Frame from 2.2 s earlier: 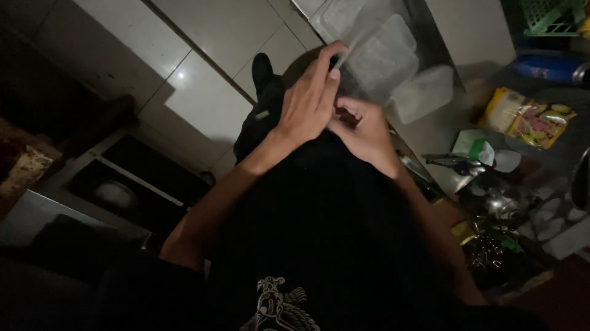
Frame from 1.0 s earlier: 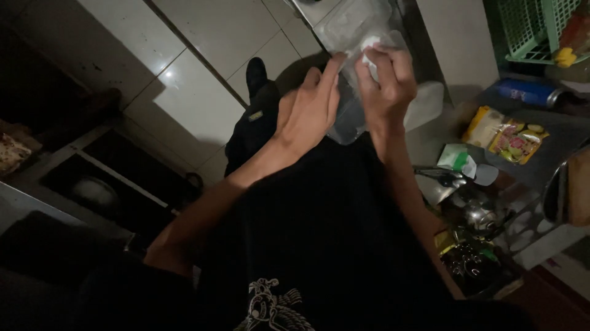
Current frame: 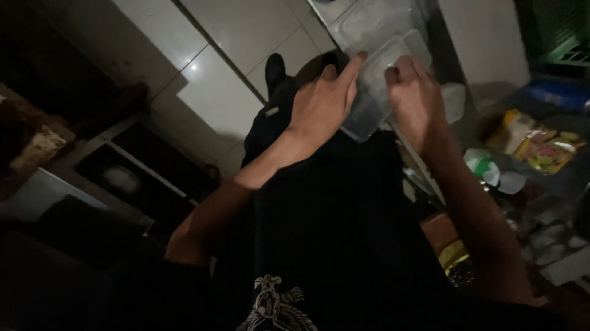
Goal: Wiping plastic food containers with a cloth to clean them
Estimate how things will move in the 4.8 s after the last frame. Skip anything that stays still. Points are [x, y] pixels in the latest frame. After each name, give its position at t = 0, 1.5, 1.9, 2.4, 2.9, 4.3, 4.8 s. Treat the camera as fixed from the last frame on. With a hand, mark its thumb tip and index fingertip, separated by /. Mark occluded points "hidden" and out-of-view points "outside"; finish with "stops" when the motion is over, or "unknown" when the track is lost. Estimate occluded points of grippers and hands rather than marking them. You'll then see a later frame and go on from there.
clear plastic food container: [383, 85] [395, 118] [380, 117] [355, 111] [355, 118] [403, 115] [429, 125]
crumpled white wiping cloth: [391, 69] [404, 137] [441, 103] [413, 108] [396, 105] [438, 105] [449, 110]
left hand: [350, 85]/[363, 58] [414, 83]/[408, 93] [396, 82]/[388, 92] [353, 58]/[380, 66] [357, 88]/[371, 83] [404, 113]/[393, 131] [431, 120]/[417, 139]
right hand: [399, 92]/[395, 80] [395, 143]/[411, 133] [444, 104]/[448, 98] [416, 112]/[416, 101] [402, 107]/[394, 92] [440, 98]/[442, 101] [452, 106]/[448, 104]

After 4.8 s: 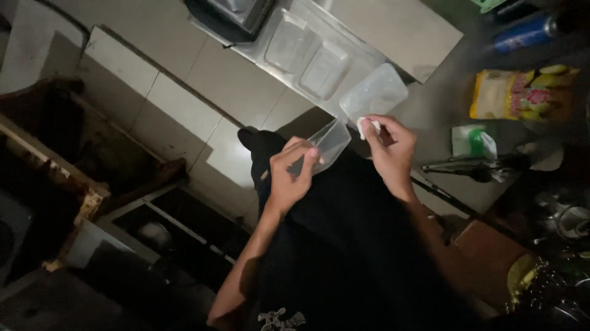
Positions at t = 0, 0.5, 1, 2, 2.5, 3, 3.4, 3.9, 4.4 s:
clear plastic food container: [321, 149] [335, 164] [311, 178] [320, 175] [313, 192] [308, 172] [307, 170] [343, 154] [313, 157]
crumpled white wiping cloth: [367, 127] [362, 143] [329, 156] [369, 141] [349, 172] [337, 160] [366, 148] [376, 141] [363, 170]
left hand: [315, 145]/[320, 164] [288, 151]/[340, 170] [311, 196]/[312, 212] [295, 191]/[297, 209] [338, 193]/[330, 175] [320, 192]/[322, 195] [316, 188]/[316, 190] [321, 178]/[333, 185] [337, 196]/[323, 201]
right hand: [367, 123]/[365, 122] [358, 143]/[360, 140] [320, 154]/[320, 149] [366, 135]/[369, 134] [339, 166]/[341, 163] [327, 155]/[331, 154] [367, 134]/[367, 148] [376, 129]/[378, 145] [358, 158]/[359, 163]

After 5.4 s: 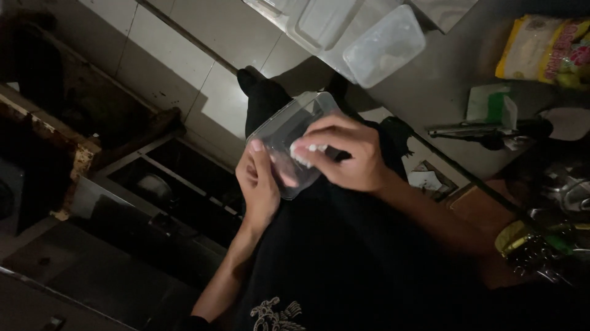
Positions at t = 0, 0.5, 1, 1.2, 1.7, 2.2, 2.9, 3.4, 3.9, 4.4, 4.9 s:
clear plastic food container: [297, 143] [296, 144] [291, 145] [297, 142] [294, 142] [298, 141] [304, 141] [364, 138] [383, 136] [362, 131] [331, 149]
crumpled white wiping cloth: [305, 152] [297, 149] [331, 117] [303, 167] [325, 153] [368, 103] [362, 103] [408, 71] [419, 77] [413, 59] [444, 122]
left hand: [264, 138]/[285, 166] [260, 143]/[288, 172] [256, 146]/[290, 175] [259, 144]/[287, 169] [257, 140]/[288, 169] [254, 142]/[285, 170] [277, 144]/[297, 174] [371, 197]/[340, 189] [376, 222]/[375, 182] [321, 110]/[342, 75] [288, 102]/[320, 84]
right hand: [296, 149]/[296, 143] [292, 142]/[294, 134] [327, 109]/[330, 107] [293, 162]/[293, 154] [315, 151]/[317, 145] [364, 95]/[368, 98] [357, 98]/[358, 98] [413, 65]/[399, 65] [394, 91]/[384, 88] [415, 71]/[409, 51] [448, 115]/[463, 114]

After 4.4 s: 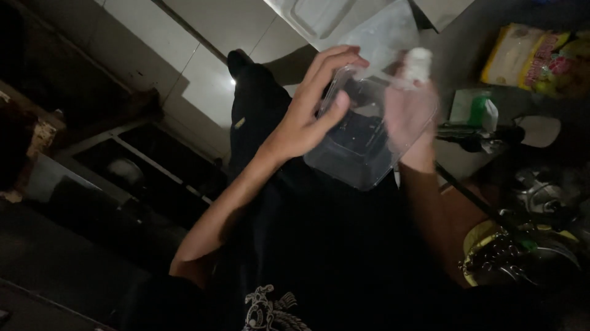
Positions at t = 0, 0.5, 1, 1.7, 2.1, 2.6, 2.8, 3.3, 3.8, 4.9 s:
clear plastic food container: [369, 127] [347, 140] [329, 131] [304, 133] [313, 67] [318, 52] stops
crumpled white wiping cloth: [418, 66] [459, 122] hidden hidden [300, 141] [316, 155] [318, 153] [320, 156] [335, 161] [286, 97]
left hand: [345, 95]/[365, 65] [310, 83]/[335, 73] [304, 89]/[320, 76] [295, 87]/[303, 72] [313, 34]/[314, 25] [320, 25]/[326, 7] [323, 29]/outside [301, 35]/outside [287, 24]/[305, 7] outside
right hand: [418, 78]/[414, 59] [466, 115]/[476, 117] [303, 134]/[305, 133] [279, 145]/[283, 132] [297, 136]/[301, 134] [319, 150]/[320, 148] [320, 147]/[321, 146] [319, 149]/[323, 148] [337, 153]/[335, 153] [287, 96]/[292, 98]

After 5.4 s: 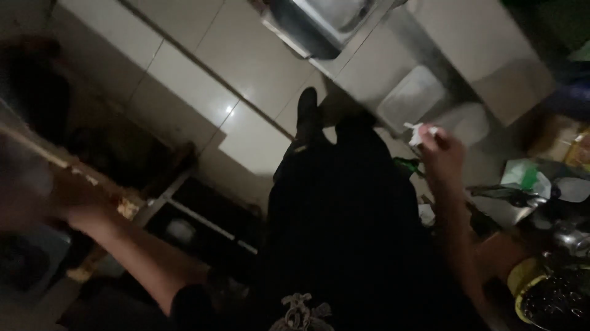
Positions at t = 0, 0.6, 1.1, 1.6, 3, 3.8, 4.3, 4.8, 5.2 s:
crumpled white wiping cloth: [420, 133] [438, 152] [470, 138] [480, 116] [488, 132] [508, 131] [524, 114] [525, 116] [530, 127]
clear plastic food container: [20, 179] [241, 70] [511, 122] outside outside outside outside outside outside
left hand: [51, 155]/[44, 125] [196, 97]/[184, 56] [390, 106]/[385, 108] [427, 119]/[436, 125] [498, 111]/[501, 77] [477, 94]/[486, 80] [494, 123]/[490, 90] [490, 153]/[496, 97] [491, 159]/[514, 107]
right hand: [424, 127]/[429, 135] [440, 144]/[435, 147] [467, 134]/[474, 135] [472, 116]/[486, 111] [470, 139]/[487, 128] [488, 133]/[504, 131] [517, 118]/[533, 112] [512, 125]/[553, 132] [532, 123]/[552, 131]

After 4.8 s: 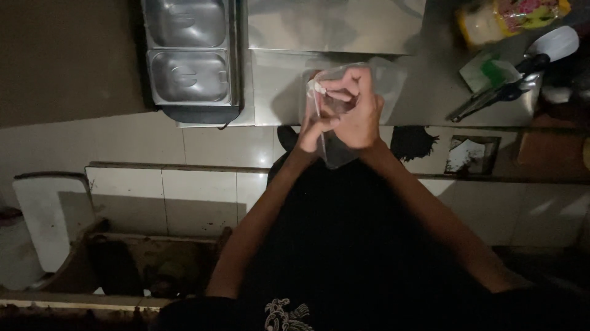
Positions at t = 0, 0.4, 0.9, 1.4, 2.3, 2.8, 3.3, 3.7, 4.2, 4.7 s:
crumpled white wiping cloth: [317, 87] [339, 86] [340, 97] [329, 133] [328, 132] [293, 171] [250, 164] [229, 164] [220, 161] [216, 155]
clear plastic food container: [341, 115] [343, 117] [335, 114] [326, 112] [331, 121] [297, 155] [271, 163] [265, 156] [263, 158] [240, 177]
left hand: [344, 118]/[323, 74] [335, 127]/[323, 78] [332, 118]/[319, 73] [316, 112]/[309, 69] [306, 121]/[303, 83] [270, 165]/[260, 130] [251, 173]/[259, 156] [246, 162]/[252, 140] [241, 161]/[238, 135] [228, 178]/[202, 155]
right hand: [320, 96]/[343, 84] [341, 81]/[353, 78] [343, 94]/[345, 91] [332, 136]/[322, 127] [331, 137]/[319, 128] [303, 175]/[290, 176] [255, 165]/[252, 165] [231, 165]/[225, 162] [222, 159]/[216, 157] [217, 155]/[217, 152]

